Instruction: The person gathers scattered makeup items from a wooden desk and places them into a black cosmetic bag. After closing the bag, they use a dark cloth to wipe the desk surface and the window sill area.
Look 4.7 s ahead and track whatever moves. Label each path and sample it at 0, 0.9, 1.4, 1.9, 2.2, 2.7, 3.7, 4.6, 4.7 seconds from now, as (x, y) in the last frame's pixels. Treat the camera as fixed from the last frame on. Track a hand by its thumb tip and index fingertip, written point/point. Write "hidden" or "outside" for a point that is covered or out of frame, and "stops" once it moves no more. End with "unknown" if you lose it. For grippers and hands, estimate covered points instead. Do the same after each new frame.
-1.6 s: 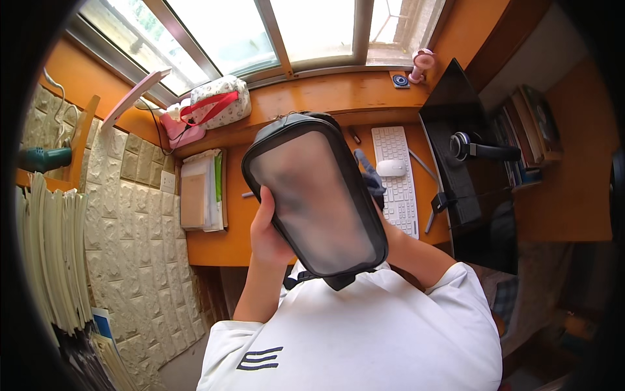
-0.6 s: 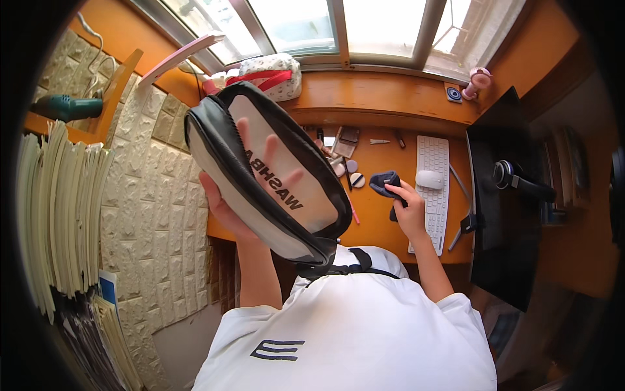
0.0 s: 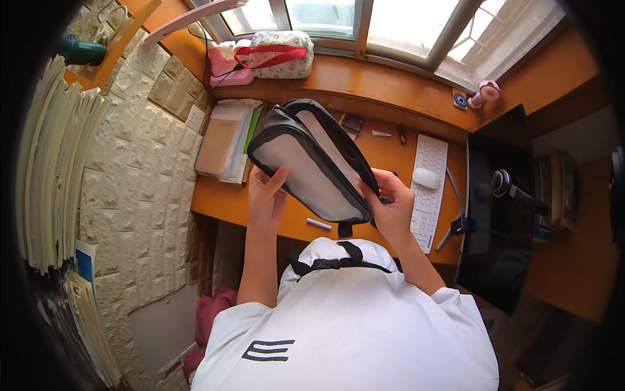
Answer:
translucent black-trimmed wash bag: (312, 164) (346, 208) (361, 205) (367, 255) (361, 243) (277, 226) (297, 175) (275, 197) (273, 198)
left hand: (284, 170)/(278, 146) (337, 237)/(332, 233) (330, 225)/(333, 226) (322, 236)/(324, 231) (319, 248)/(318, 238) (243, 212)/(236, 200) (265, 211)/(262, 207) (257, 193)/(260, 195) (254, 197)/(256, 201)
right hand: (360, 185)/(362, 171) (374, 234)/(370, 234) (391, 232)/(403, 231) (399, 265)/(405, 251) (397, 229)/(402, 229) (320, 206)/(319, 194) (341, 208)/(364, 208) (291, 188)/(288, 182) (314, 180)/(313, 174)

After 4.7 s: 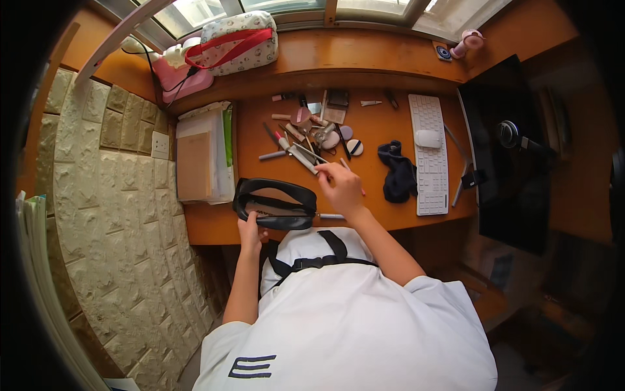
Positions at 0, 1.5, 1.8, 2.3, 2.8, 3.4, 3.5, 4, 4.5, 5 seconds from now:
translucent black-trimmed wash bag: (275, 203) (304, 184) (303, 194) stops
pink makeup pen: (348, 169) (331, 158) (346, 157) (304, 194) (312, 190) stops
black-handled makeup brush: (317, 154) (330, 162) (348, 162) (297, 195) hidden hidden hidden hidden hidden hidden
bunch of slim makeup brushes: hidden hidden hidden hidden (318, 139) (326, 126) (309, 116) (274, 120) (299, 106) (297, 111)
left hand: (256, 210)/(259, 213) (289, 194)/(296, 179) (289, 206)/(290, 200) (290, 206)/(292, 202) (284, 210)/(286, 206) (287, 208)/(288, 204) stops
right hand: (321, 174)/(318, 168) (341, 174)/(347, 170) (342, 168)/(342, 169) (314, 205)/(310, 196) (327, 166)/(333, 153) (342, 152)/(351, 156) (325, 140)/(325, 138) (292, 143)/(294, 136) (320, 129)/(320, 125) (315, 131)/(319, 129)

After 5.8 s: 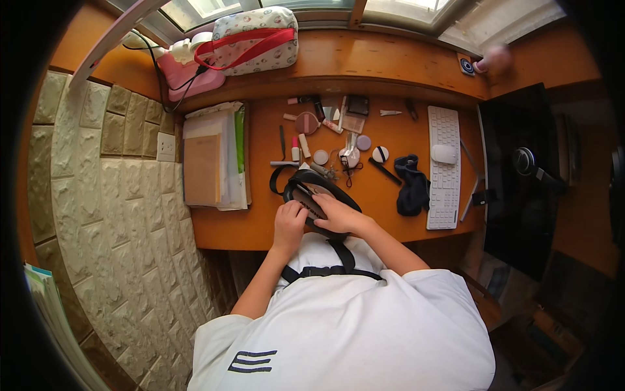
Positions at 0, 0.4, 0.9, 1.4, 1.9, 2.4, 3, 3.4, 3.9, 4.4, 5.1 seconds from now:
translucent black-trimmed wash bag: (320, 202) (323, 204) (313, 204) (255, 197) (274, 201) (306, 211) (313, 211) (315, 208) (315, 207) (317, 205) (319, 203)
bunch of slim makeup brushes: (311, 194) (328, 193) (328, 193) (328, 193) (328, 193) hidden hidden hidden hidden hidden hidden
slim white cosmetic stick: (343, 109) (344, 101) (324, 188) hidden hidden hidden hidden hidden hidden hidden hidden
long white cosmetic tube: (308, 168) (308, 168) (308, 168) (308, 168) (329, 180) (305, 211) (305, 204) stops
left hand: (303, 217)/(305, 213) (305, 218)/(306, 213) (303, 222)/(304, 217) (229, 220)/(229, 218) (247, 223)/(248, 219) (284, 226)/(288, 221) (295, 225)/(295, 222) (297, 222)/(297, 220) (301, 220)/(301, 217) (301, 219)/(302, 215) (304, 217)/(305, 212)
right hand: (316, 214)/(316, 195) (338, 115)/(345, 109) (327, 204)/(327, 194) (335, 206)/(335, 197) (333, 192)/(333, 182) (325, 209)/(325, 192) (312, 191)/(322, 181) (329, 128)/(328, 121) (300, 148)/(307, 139) (291, 113)/(293, 109) (293, 112)/(294, 108)

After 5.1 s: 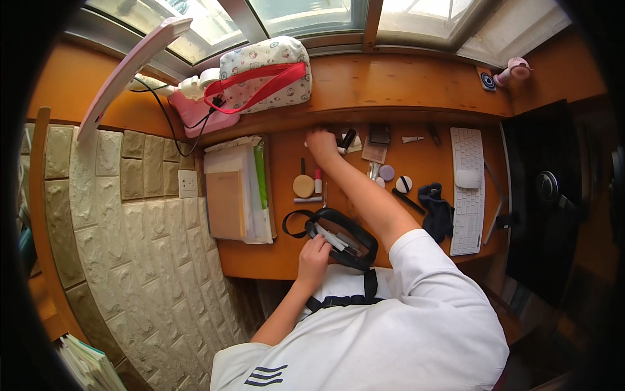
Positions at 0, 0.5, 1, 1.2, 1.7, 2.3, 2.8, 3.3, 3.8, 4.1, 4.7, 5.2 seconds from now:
translucent black-trimmed wash bag: (342, 238) (343, 240) (339, 244) (339, 242) (335, 250) (335, 248) (337, 243) (342, 242) (338, 241) (353, 248) (352, 254) (356, 237)
lavender cosmetic tube: (308, 199) (308, 199) (308, 199) (308, 199) (305, 198) (299, 198) (314, 164) (331, 242) hidden hidden hidden hidden
white tube with pink cap: (317, 182) (317, 182) (317, 182) (317, 182) (317, 182) (317, 182) (322, 177) (350, 244) hidden hidden hidden hidden
small white squeeze tube: (412, 139) (412, 139) (412, 139) (412, 139) (412, 139) (412, 139) (412, 139) (412, 139) (412, 139) (412, 139) (407, 140) (429, 149)
left hand: (327, 252)/(328, 248) (329, 255)/(328, 249) (321, 256)/(323, 254) (321, 256)/(324, 252) (323, 258)/(323, 254) (319, 261)/(320, 257) (320, 257)/(323, 256) (325, 257)/(328, 255) (339, 266)/(327, 250) (351, 272)/(344, 265) (334, 258)/(334, 250) (329, 230)/(326, 227)
right hand: (311, 142)/(313, 138) (324, 241)/(330, 227) (329, 188)/(329, 173) (346, 142)/(350, 133) (311, 210)/(312, 202) (306, 201)/(305, 197) (318, 171)/(324, 165) (343, 256)/(349, 231) (367, 233)/(369, 229) (377, 234)/(379, 230) (409, 141)/(407, 136) (425, 149)/(430, 149)

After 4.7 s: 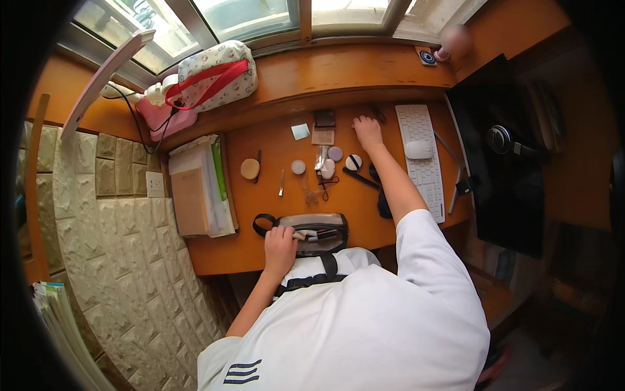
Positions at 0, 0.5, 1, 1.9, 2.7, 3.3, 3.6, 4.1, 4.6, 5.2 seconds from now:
translucent black-trimmed wash bag: (312, 235) (316, 219) (315, 222) (317, 221) (317, 221) (319, 218) (320, 223) (319, 225) (309, 227) (315, 225)
small white squeeze tube: (356, 124) (379, 130) hidden hidden hidden hidden hidden hidden hidden hidden
round lavender puff: (335, 153) (335, 153) (335, 153) (351, 162) (325, 169) (303, 225) hidden hidden hidden hidden
pale pink puff: (327, 168) (327, 168) (327, 168) (327, 168) (320, 176) (303, 231) (300, 224) stops
cream puff with black ribbon: (353, 162) (353, 162) (353, 162) (353, 162) (353, 162) (353, 162) (348, 162) (321, 168) (253, 172) (295, 192)
large round pink and tan puff: (250, 169) (250, 169) (250, 169) (250, 169) (250, 169) (250, 169) (250, 169) (250, 169) (247, 170) (285, 189)
left hand: (296, 241)/(293, 232) (288, 215)/(285, 213) (288, 217)/(287, 213) (289, 215)/(286, 213) (288, 216)/(286, 214) (289, 218)/(287, 215) (290, 221)/(289, 217) stops
right hand: (358, 125)/(356, 121) (375, 131)/(380, 130) (306, 234)/(304, 214) (348, 163)/(352, 153) (319, 180)/(327, 164) (304, 223)/(310, 215) (347, 160)/(352, 157) (328, 171)/(330, 169) (255, 174)/(258, 167) (287, 184)/(283, 181)

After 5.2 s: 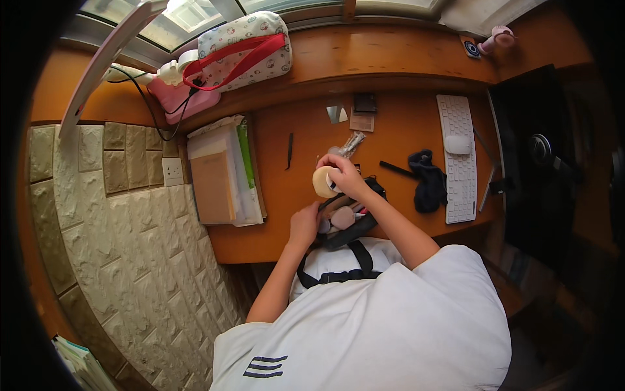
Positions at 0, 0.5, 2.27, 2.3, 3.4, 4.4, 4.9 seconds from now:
cream puff with black ribbon: (331, 182) (336, 224) (356, 217) stops
large round pink and tan puff: (323, 182) (329, 224) (348, 210) (348, 210) hidden hidden hidden
small round pale jar: (335, 152) (335, 152) (363, 135) (368, 137) (347, 218) hidden hidden
small clear plastic packet: (353, 145) (353, 145) (353, 145) (353, 145) (342, 214) (354, 205) (354, 205)
dark square makeup compact: (364, 103) (364, 103) (364, 103) (364, 103) (364, 103) (360, 130) (367, 130)
pink eyeshadow palette: (362, 121) (362, 121) (362, 121) (362, 121) (362, 121) (351, 147) (349, 152)
right hand: (323, 173)/(318, 170) (337, 218)/(339, 210) (367, 129)/(361, 124) (366, 131)/(361, 126) (349, 219)/(345, 214) (354, 147)/(358, 130) (329, 119)/(340, 105)

